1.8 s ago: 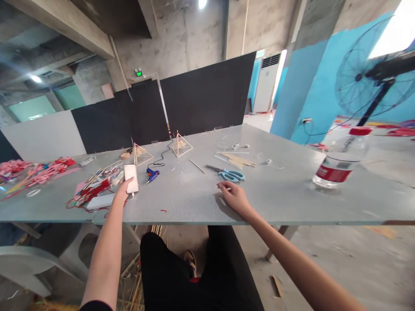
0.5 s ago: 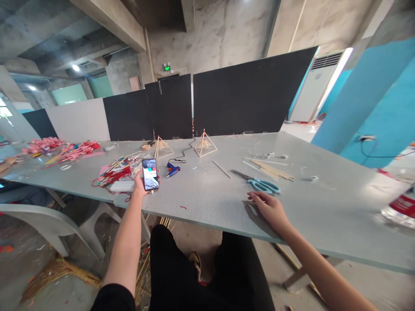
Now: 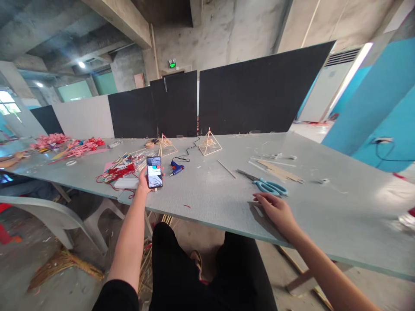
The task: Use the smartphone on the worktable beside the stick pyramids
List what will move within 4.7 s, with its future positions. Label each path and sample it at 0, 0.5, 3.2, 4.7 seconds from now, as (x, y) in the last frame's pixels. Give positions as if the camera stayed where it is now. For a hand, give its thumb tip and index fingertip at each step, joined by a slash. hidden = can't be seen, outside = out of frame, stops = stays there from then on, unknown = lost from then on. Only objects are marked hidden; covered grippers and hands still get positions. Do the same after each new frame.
black smartphone: (154, 172) (154, 172) (246, 190) (240, 191)
left hand: (147, 166)/(159, 165) (147, 167)/(158, 166) (235, 174)/(242, 179) (230, 177)/(241, 178)
right hand: (257, 196)/(253, 196) (258, 196)/(254, 197) (260, 178)/(239, 181) unknown

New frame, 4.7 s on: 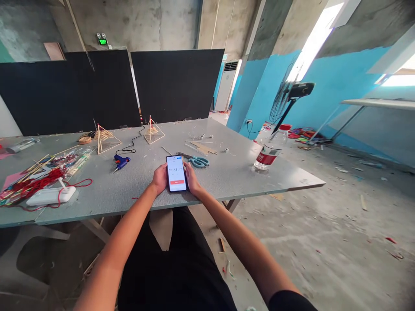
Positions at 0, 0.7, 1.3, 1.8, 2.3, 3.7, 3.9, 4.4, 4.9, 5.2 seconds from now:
black smartphone: (176, 174) (175, 176) (176, 176) (176, 176) (175, 176) (169, 178) (164, 182) (156, 184) (155, 183) (155, 180)
left hand: (169, 163)/(177, 163) (170, 165)/(176, 166) (170, 165)/(176, 167) (170, 165)/(176, 166) (170, 165)/(176, 165) (160, 165)/(159, 166) (147, 155)/(147, 157) (144, 155)/(143, 159) (142, 161)/(142, 166) (140, 159)/(140, 163)

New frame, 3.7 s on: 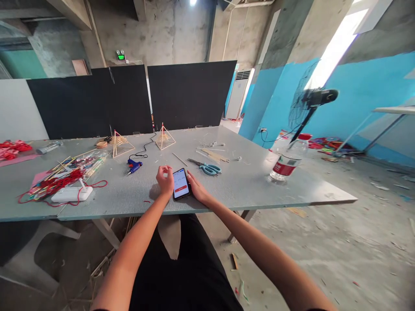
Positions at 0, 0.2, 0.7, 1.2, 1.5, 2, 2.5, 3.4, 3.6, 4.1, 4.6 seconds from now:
black smartphone: (180, 183) (176, 188) (168, 188) (167, 188) (167, 184) (166, 191) (166, 191) (169, 183) (169, 182) (168, 181) (168, 178)
left hand: (173, 170)/(172, 171) (161, 160)/(161, 162) (157, 159)/(157, 163) (155, 166)/(154, 170) (154, 164)/(153, 168) (153, 164)/(152, 168) (156, 165)/(156, 168) (163, 192)/(159, 165) (163, 195)/(161, 166) (163, 186)/(162, 164) (162, 182)/(167, 173)
right hand: (187, 176)/(184, 172) (180, 182)/(181, 174) (172, 188)/(172, 171) (175, 195)/(173, 174) (175, 195)/(172, 171) (176, 198)/(173, 184) (176, 200)/(168, 184) (176, 195)/(174, 172) (177, 195)/(175, 173) stops

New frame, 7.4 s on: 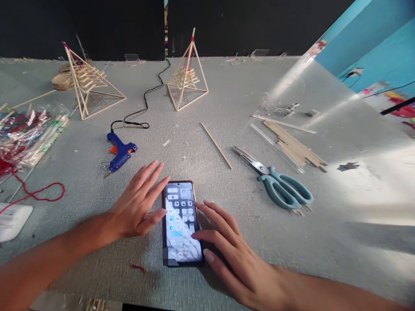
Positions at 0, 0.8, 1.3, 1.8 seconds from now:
left hand: (168, 218)/(176, 183) (165, 217)/(175, 185) (151, 210)/(163, 209) (165, 227)/(179, 209)
right hand: (212, 252)/(195, 240) (208, 254)/(192, 238) (211, 252)/(192, 239) (210, 246)/(201, 228)

